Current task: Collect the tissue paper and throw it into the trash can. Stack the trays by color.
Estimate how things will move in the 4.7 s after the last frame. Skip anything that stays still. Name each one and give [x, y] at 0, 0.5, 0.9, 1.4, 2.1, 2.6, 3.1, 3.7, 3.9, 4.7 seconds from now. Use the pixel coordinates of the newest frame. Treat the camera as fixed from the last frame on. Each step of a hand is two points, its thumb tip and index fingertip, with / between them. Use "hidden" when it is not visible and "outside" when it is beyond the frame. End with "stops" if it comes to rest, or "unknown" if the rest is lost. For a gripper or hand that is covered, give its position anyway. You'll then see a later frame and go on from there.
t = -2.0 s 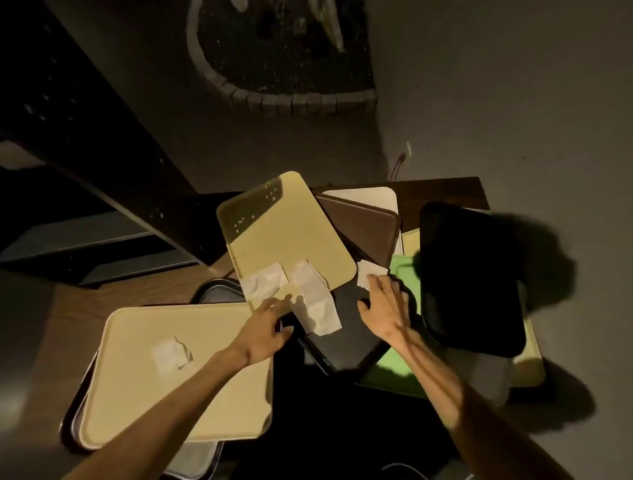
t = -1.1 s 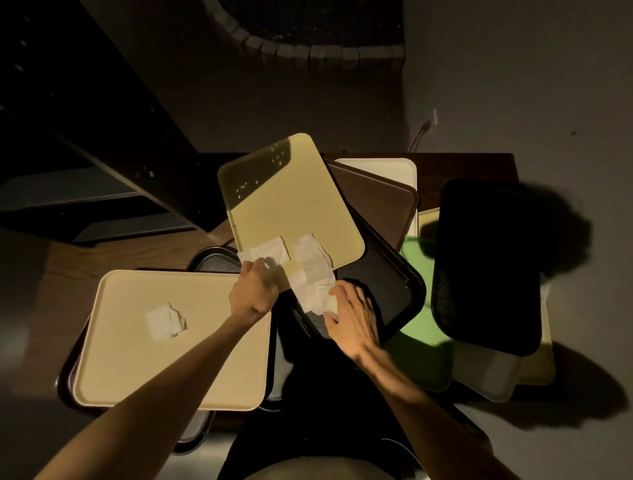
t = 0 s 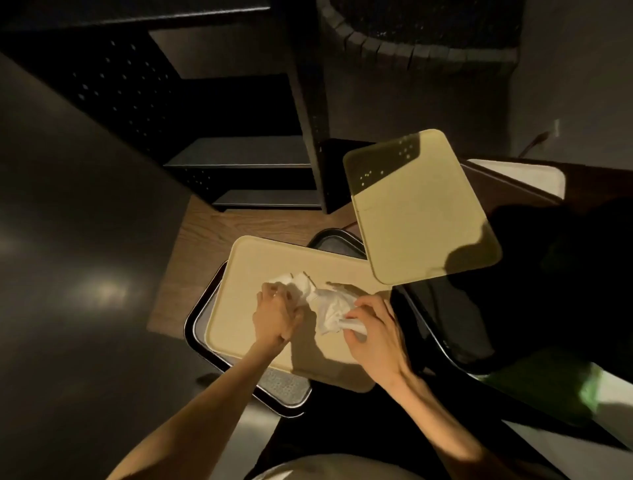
white folded tissue: [300, 286] [246, 289] [194, 286] [121, 266] hidden hidden hidden hidden hidden hidden
large white tissue: [333, 308] [276, 284] [227, 278] [150, 254] [164, 263] [207, 263] [215, 264] [215, 264] hidden hidden
small white tissue: [353, 326] [284, 302] [237, 293] [139, 258] hidden hidden hidden hidden hidden hidden
crumpled white tissue: [283, 284] [240, 301] [189, 301] hidden hidden hidden hidden hidden hidden hidden
left hand: [300, 309]/[287, 297] [250, 309]/[238, 298] [198, 302]/[187, 294] [131, 271]/[126, 260] [125, 281]/[128, 276] [165, 295]/[163, 292] [137, 291]/[134, 283] [41, 250]/[33, 231] [56, 252]/[46, 228] [285, 326]/[292, 313]
right hand: [346, 332]/[347, 322] [278, 311]/[279, 302] [223, 301]/[229, 291] [126, 266]/[134, 257] [134, 269]/[144, 251] [181, 267]/[198, 257] [152, 262]/[164, 258] [41, 239]/[51, 227] [43, 237]/[61, 221] [376, 299]/[382, 295]

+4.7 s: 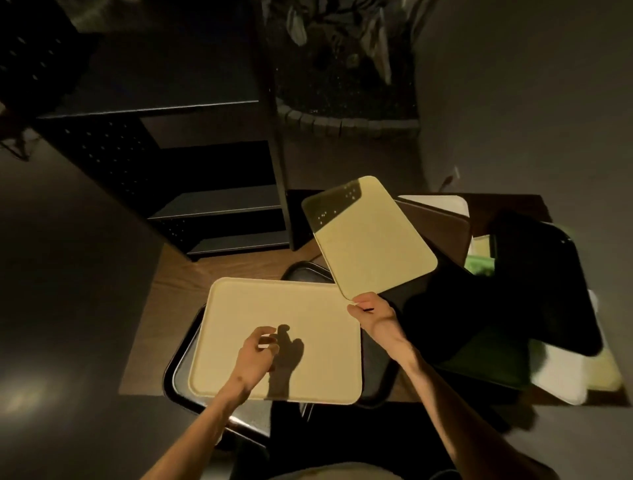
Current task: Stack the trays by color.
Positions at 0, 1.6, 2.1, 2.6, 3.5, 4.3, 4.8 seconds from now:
yellow tray: [368, 238] [364, 297] [282, 338] [282, 348] [290, 349] [260, 354] [194, 395]
scuffed black tray: [374, 361] [374, 361] [374, 361] [374, 361] [374, 361] [374, 361] [317, 336]
left hand: [273, 349]/[278, 336] [301, 296]/[278, 274] [217, 327]/[217, 320] [200, 347]/[200, 326] [230, 386]/[244, 388] [209, 371]/[212, 363] [130, 407]/[117, 434]
right hand: [348, 309]/[353, 306] [465, 305]/[452, 301] [366, 344]/[366, 358] [357, 356]/[370, 373] [283, 287]/[287, 283] [274, 282]/[283, 301] [319, 293]/[326, 270]

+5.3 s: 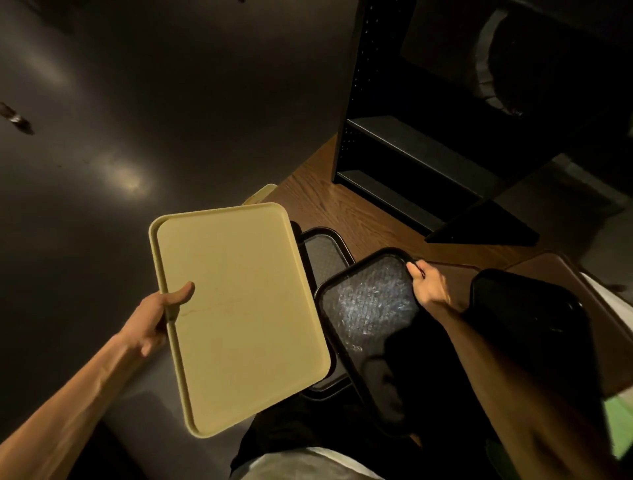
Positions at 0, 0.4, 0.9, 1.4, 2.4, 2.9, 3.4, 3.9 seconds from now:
yellow tray: [238, 315] [212, 313] [214, 315] [231, 313] [287, 283] [307, 268] [379, 227] [379, 227]
scuffed black tray: [384, 336] [342, 302] [319, 306] [322, 310] [440, 313] [410, 325] [329, 293] [313, 276]
left hand: [194, 283]/[183, 305] [164, 289]/[179, 290] [169, 294]/[181, 296] [188, 292]/[199, 295] [256, 221]/[262, 236] [318, 210]/[300, 230] [289, 245]/[290, 255] [264, 258]/[267, 252]
right hand: [411, 265]/[414, 265] [376, 231]/[382, 231] [346, 249]/[350, 244] [340, 266]/[348, 261] [504, 267]/[507, 266] [484, 302]/[493, 301] [399, 290]/[409, 296] [369, 288]/[374, 288]

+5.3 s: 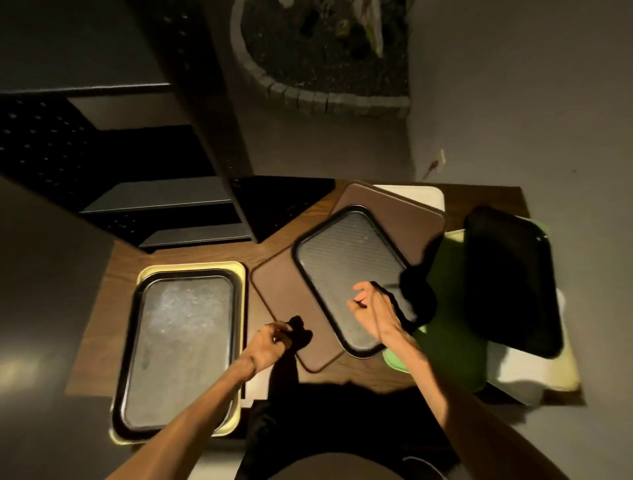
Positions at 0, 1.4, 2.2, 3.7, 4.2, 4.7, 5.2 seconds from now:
black textured tray: [358, 277] [373, 274] [287, 267] hidden hidden hidden hidden
black tray: [513, 281] [494, 267] [362, 278] [229, 357] [174, 350] [178, 350] [181, 342]
left hand: [282, 343]/[290, 336] [351, 284]/[342, 273] [302, 296]/[311, 289] [170, 359]/[172, 373] [106, 381]/[113, 371] [115, 373]/[113, 383] [166, 340]/[170, 318]
right hand: [350, 303]/[356, 291] [472, 288]/[478, 252] [312, 330]/[308, 296] [281, 326]/[287, 326] [220, 341]/[227, 351] [227, 343]/[235, 343] [245, 318]/[254, 322]

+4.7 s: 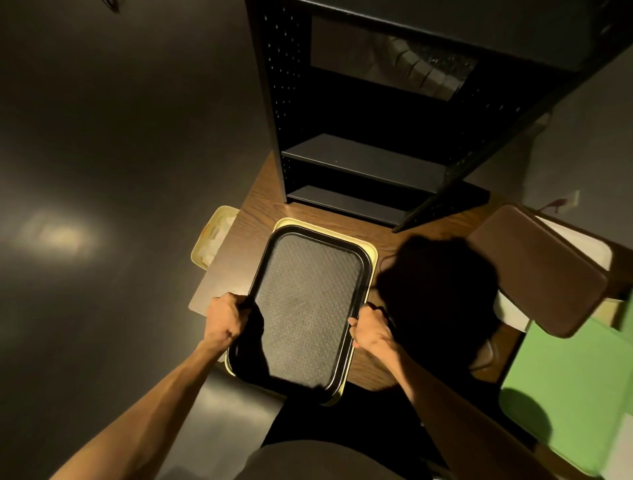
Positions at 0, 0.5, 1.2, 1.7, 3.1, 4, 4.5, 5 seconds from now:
black tray: [302, 312] [332, 304] stops
brown tray: [537, 269] [537, 269] [537, 269] [537, 269] [538, 288] [540, 361] [543, 375] [544, 372]
brown tray: [435, 312] [435, 312] [435, 312] [435, 312] [512, 246] hidden hidden hidden
left hand: [247, 312]/[242, 320] [306, 302]/[309, 281] [405, 332]/[403, 320] [402, 338]/[393, 330] [549, 297]/[518, 286] [552, 350]/[542, 336] [522, 365]/[519, 355] [558, 367]/[536, 359]
right hand: [352, 325]/[357, 327] [385, 311]/[387, 317] [516, 337]/[510, 336] [541, 326]/[548, 311] [569, 326]/[542, 300] outside outside outside

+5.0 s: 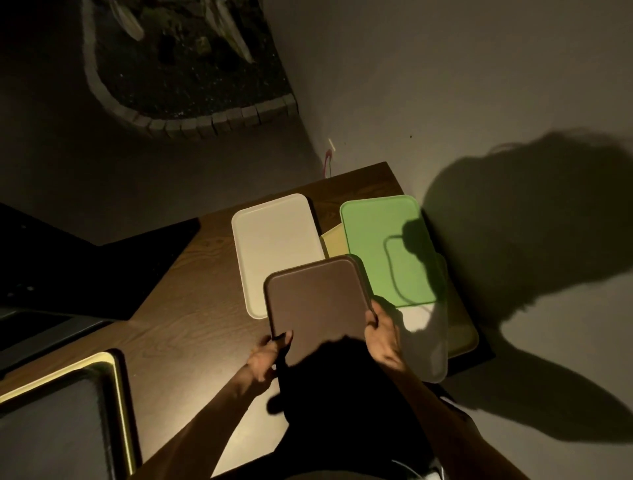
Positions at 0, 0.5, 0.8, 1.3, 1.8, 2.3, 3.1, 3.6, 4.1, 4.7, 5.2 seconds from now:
brown tray: [324, 327] [278, 305] [250, 322] [224, 338] [195, 366] [202, 353] [209, 347] [152, 359] hidden hidden hidden
green tray: [391, 250] [391, 250] [391, 248] [323, 236] [295, 250] [293, 251] [272, 259] [221, 342] [212, 350] [184, 382] [91, 447]
white tray: [278, 247] [278, 247] [278, 247] [278, 247] [278, 247] [278, 247] [269, 321] hidden hidden hidden hidden
left hand: [292, 332]/[289, 333] [238, 308]/[241, 303] [206, 322]/[208, 327] [180, 338]/[185, 341] [144, 376]/[145, 376] [152, 364]/[158, 370] [159, 364]/[165, 361] [157, 360]/[177, 370] [164, 380]/[169, 371] [116, 403]/[117, 387] [3, 477]/[15, 462]
right hand: [371, 312]/[371, 302] [348, 276]/[362, 277] [355, 282]/[362, 287] [289, 272]/[294, 282] [255, 282]/[267, 288] [313, 274]/[343, 260] [312, 260]/[312, 262] [267, 326]/[271, 320] [260, 337]/[258, 319] [203, 355]/[241, 354] [100, 420]/[149, 427]

